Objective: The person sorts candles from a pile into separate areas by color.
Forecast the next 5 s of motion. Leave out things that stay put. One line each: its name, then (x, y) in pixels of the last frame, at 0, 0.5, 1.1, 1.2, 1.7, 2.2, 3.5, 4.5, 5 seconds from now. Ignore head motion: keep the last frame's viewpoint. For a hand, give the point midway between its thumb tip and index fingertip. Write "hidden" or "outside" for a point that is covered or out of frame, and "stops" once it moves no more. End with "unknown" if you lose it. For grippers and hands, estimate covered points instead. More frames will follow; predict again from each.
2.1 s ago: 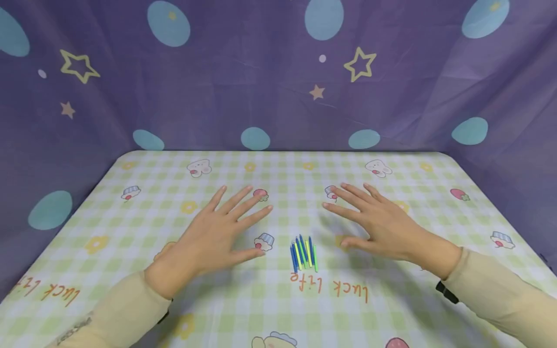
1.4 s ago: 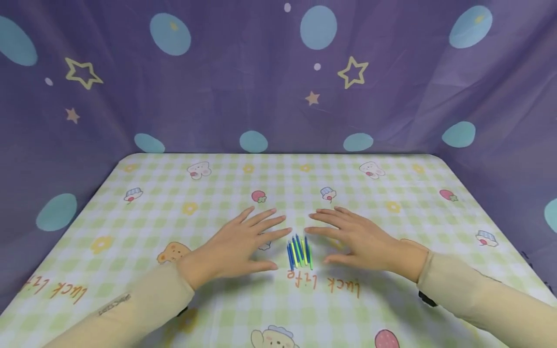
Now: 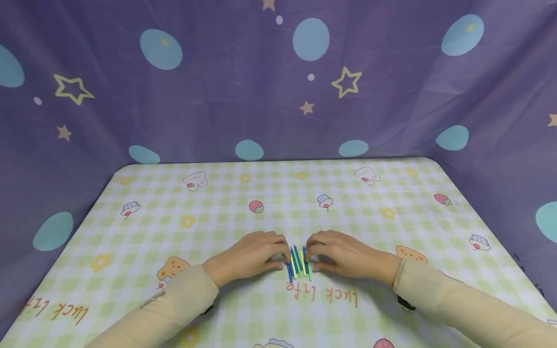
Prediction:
blue candle: (305, 260) (305, 260) (306, 261) (306, 261) (304, 259) (306, 244) (290, 204) stops
blue candle: (288, 270) (286, 269) (286, 271) (286, 271) (286, 269) (284, 269) (284, 252) (287, 213) (290, 208)
left hand: (280, 266) (280, 267) (279, 266) (278, 266) (278, 266) (274, 262) (272, 249) (275, 212) (278, 206)
right hand: (303, 267) (299, 260) (297, 258) (298, 258) (300, 258) (304, 244) (288, 204) (299, 208) (298, 235)

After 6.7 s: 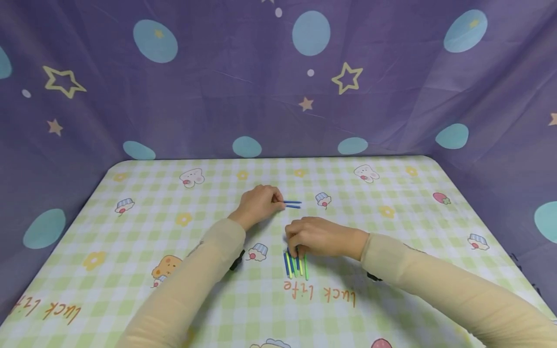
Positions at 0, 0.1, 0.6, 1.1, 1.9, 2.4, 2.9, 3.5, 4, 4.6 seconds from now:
blue candle: (297, 259) (297, 259) (297, 256) (296, 240) (289, 205) stops
blue candle: (286, 265) (286, 265) (286, 265) (286, 265) (287, 264) (284, 264) (283, 264) (284, 263) (276, 244) (281, 219)
left hand: (277, 204) (276, 203) (273, 216) (276, 248) (280, 261) (278, 263) (277, 263) (276, 261) (267, 242) (272, 218)
right hand: (289, 259) (290, 259) (289, 256) (291, 241) (289, 210) (285, 208) (285, 208) (288, 207) (287, 222) (286, 250)

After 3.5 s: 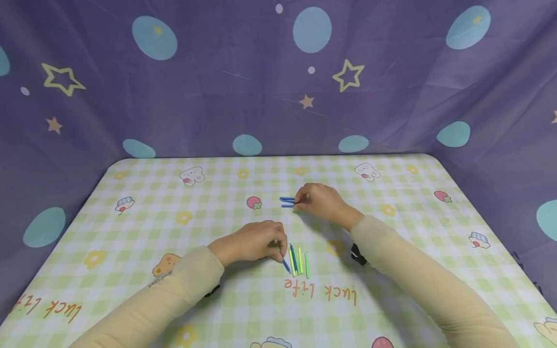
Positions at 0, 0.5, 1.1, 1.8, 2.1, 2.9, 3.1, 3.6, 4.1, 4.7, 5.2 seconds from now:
blue candle: (285, 262) (277, 243) (281, 218) (289, 211) stops
blue candle: (294, 258) (294, 258) (294, 258) (294, 260) (295, 260) (294, 259) (293, 256) (293, 240) (293, 223) (290, 211) (290, 209)
left hand: (276, 260) (268, 240) (272, 217) (279, 209) (280, 207) (280, 207) (279, 209) (275, 214) (276, 230) (284, 260) (283, 263)
right hand: (289, 206) (288, 220) (286, 248) (286, 260) (286, 261) (287, 260) (284, 257) (286, 240) (287, 222) (284, 211) (284, 209)

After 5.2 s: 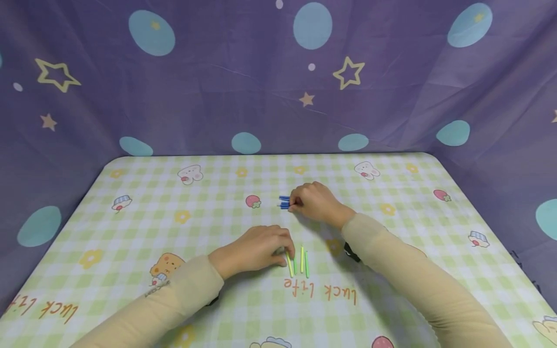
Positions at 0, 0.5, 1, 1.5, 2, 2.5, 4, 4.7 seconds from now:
yellow candle: (290, 263) (288, 264) (287, 267) (274, 249) (253, 219) (237, 201) (230, 198) (228, 200)
yellow candle: (302, 259) (302, 259) (302, 259) (302, 259) (302, 259) (302, 259) (302, 259) (296, 239)
left hand: (283, 263) (282, 264) (278, 265) (265, 248) (244, 218) (227, 200) (223, 201) (254, 235)
right hand: (284, 208) (285, 207) (285, 211) (286, 230) (289, 250) (292, 254) (294, 256) (289, 235)

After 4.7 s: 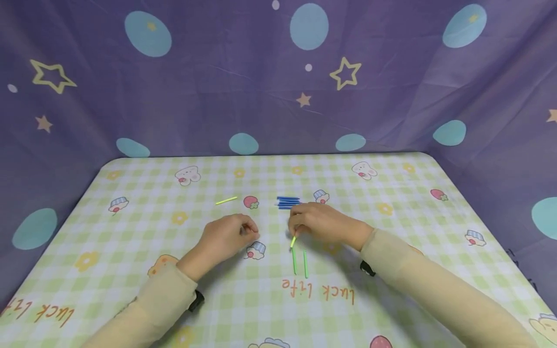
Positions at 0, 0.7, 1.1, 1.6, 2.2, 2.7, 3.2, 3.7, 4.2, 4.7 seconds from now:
yellow candle: (294, 240) (271, 226) (259, 212) (241, 202) (233, 203) stops
left hand: (252, 235) (284, 262) (289, 267) (286, 270) (285, 269) (285, 268) (285, 268) (280, 266) (278, 265) (273, 265)
right hand: (287, 236) (267, 222) (256, 209) (238, 200) (227, 202) (233, 202) (254, 211) (284, 228) (296, 256) (304, 257)

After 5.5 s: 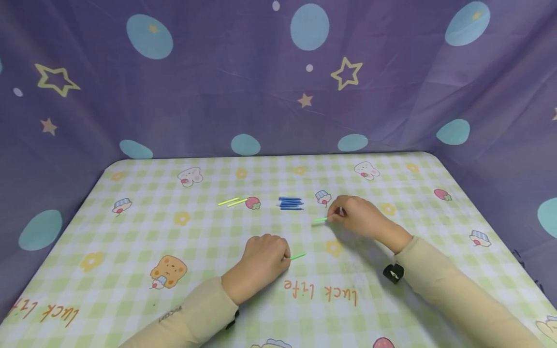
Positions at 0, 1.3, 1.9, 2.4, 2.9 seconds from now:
green candle: (296, 258) (320, 215) (331, 209) stops
green candle: (321, 220) (333, 204) stops
left hand: (272, 259) (305, 211) (313, 201) (322, 199) (322, 200)
right hand: (323, 219) (334, 203) (345, 205) stops

